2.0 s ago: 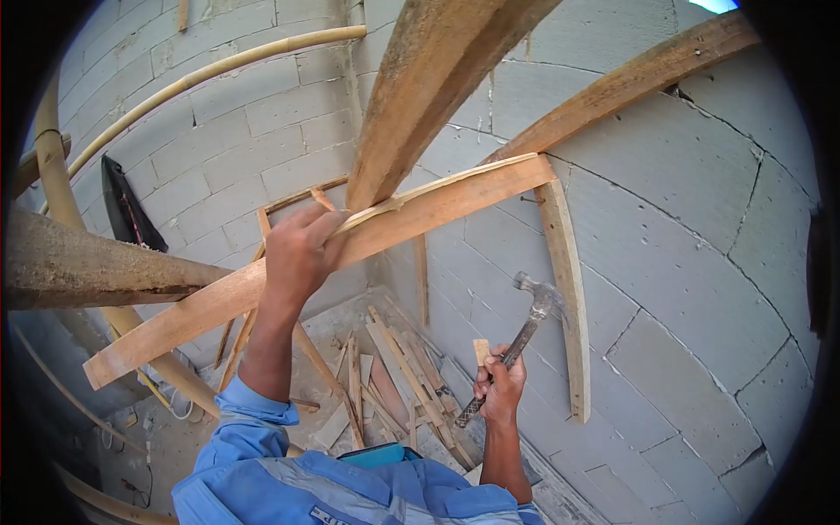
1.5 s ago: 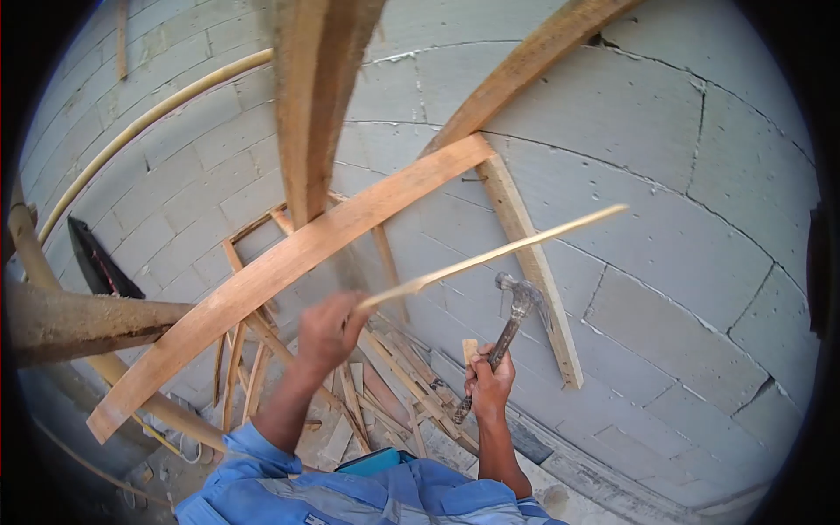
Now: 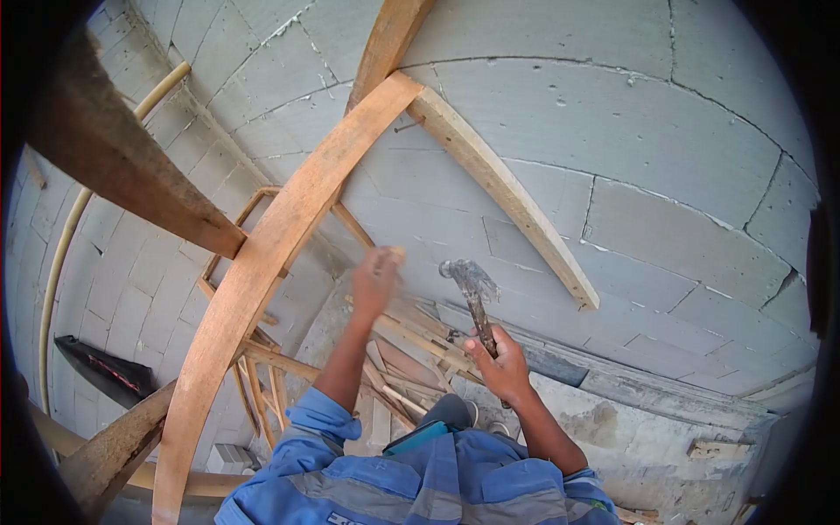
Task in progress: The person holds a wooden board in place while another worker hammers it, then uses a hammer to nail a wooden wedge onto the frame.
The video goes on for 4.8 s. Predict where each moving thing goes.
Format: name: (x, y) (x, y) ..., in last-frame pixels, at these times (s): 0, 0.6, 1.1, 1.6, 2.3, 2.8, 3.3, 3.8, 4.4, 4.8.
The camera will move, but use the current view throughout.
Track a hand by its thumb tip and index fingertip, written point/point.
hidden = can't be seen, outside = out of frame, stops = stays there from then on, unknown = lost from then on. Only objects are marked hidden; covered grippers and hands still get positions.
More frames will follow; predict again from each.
claw hammer: (479, 316) (514, 329) (526, 311) (482, 255) (392, 128) (384, 140) (397, 123) (400, 120) (396, 122) (394, 125)
small wooden wedge: (395, 255) (361, 80) (369, 83) (369, 83) (374, 82) (368, 83) (377, 80) hidden hidden hidden
left hand: (389, 257)/(387, 253) (356, 87)/(354, 81) (361, 93)/(370, 82) (359, 88)/(372, 83) (362, 92)/(375, 80) (364, 91)/(374, 80) (364, 86)/(373, 82) (362, 88)/(373, 84) (364, 87)/(378, 83) (364, 88)/(381, 82)
right hand: (468, 345)/(476, 338) (494, 345)/(503, 348) (504, 328)/(512, 329) (475, 280)/(490, 277) (405, 154)/(414, 122) (397, 156)/(402, 124) (403, 154)/(406, 119) (403, 142)/(417, 113) stops

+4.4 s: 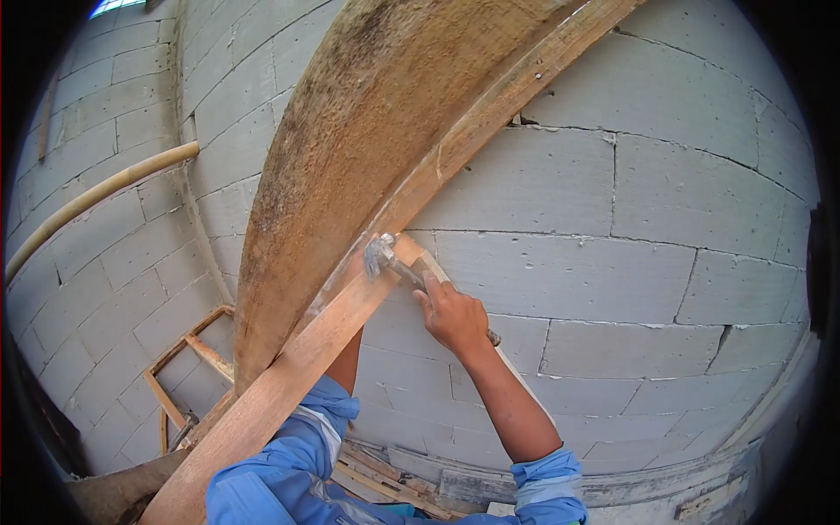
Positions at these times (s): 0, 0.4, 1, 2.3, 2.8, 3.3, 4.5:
claw hammer: (415, 278) (414, 280) (413, 290) (411, 297) (416, 272) stops
right hand: (419, 296)/(429, 275) (419, 297)/(429, 276) (420, 310)/(428, 282) (413, 307)/(424, 287) (419, 301)/(430, 293) (420, 300)/(434, 300) (422, 286)/(434, 286)

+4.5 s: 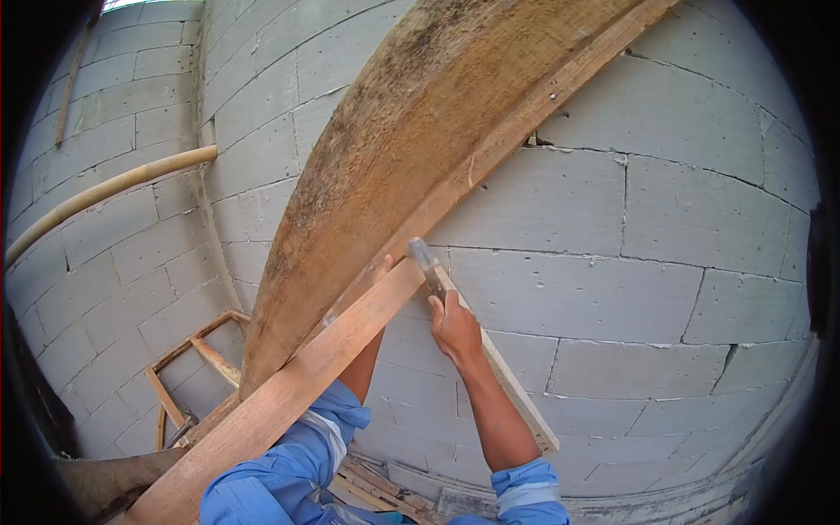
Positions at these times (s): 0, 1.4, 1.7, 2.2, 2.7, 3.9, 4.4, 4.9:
claw hammer: (434, 282) (417, 308) (420, 281) (412, 296) (421, 290) (428, 283) (487, 379) (539, 334)
left hand: (386, 250)/(403, 253) (390, 256)/(399, 252) (391, 258)/(399, 254) (390, 262)/(395, 255) (395, 263)/(397, 254) (387, 253)/(396, 251) (401, 264)/(378, 246) (400, 269)/(373, 247)
right hand: (435, 300)/(447, 301) (422, 316)/(438, 311) (422, 303)/(438, 299) (417, 308)/(433, 301) (422, 310)/(440, 306) (427, 297)/(446, 294) (477, 394)/(484, 399) (536, 354)/(541, 340)

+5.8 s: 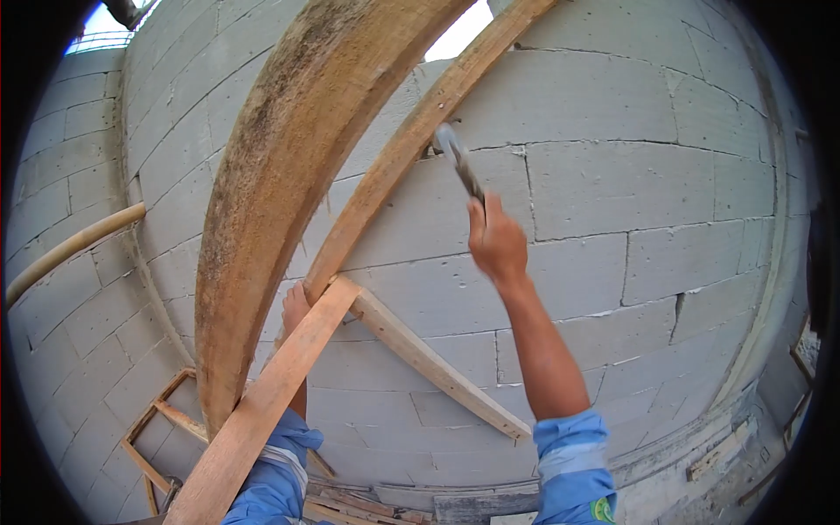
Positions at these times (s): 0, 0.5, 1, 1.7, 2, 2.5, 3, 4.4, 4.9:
claw hammer: (471, 184) (474, 453) (441, 466) (461, 506) outside outside outside outside outside
left hand: (330, 303)/(302, 283) (323, 294)/(301, 283) (324, 326)/(302, 313) (276, 421)/(190, 378) (284, 426)/(182, 384) (278, 436)/(187, 396) (170, 371)/(164, 357) unknown
right hand: (472, 209)/(483, 208) (468, 461)/(478, 466) (435, 475)/(446, 481) (455, 515)/(466, 518) outside outside outside outside outside

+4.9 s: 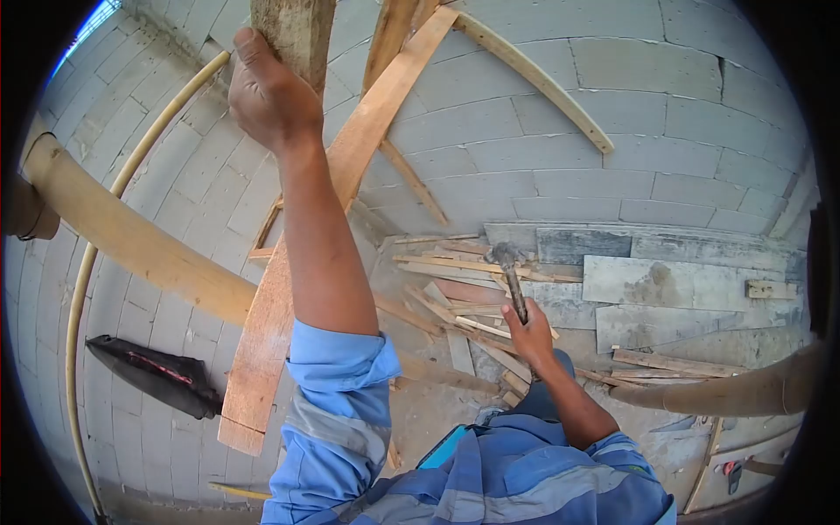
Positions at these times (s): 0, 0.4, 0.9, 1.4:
claw hammer: (516, 291) (545, 334) (592, 411) (603, 424)
left hand: (237, 34)/(284, 42) (236, 35)/(279, 36) (254, 31)/(283, 46) (254, 30)/(280, 50)
right hand: (505, 307)/(514, 312) (533, 347)/(544, 349) (579, 426)/(585, 425) (588, 437)/(596, 439)

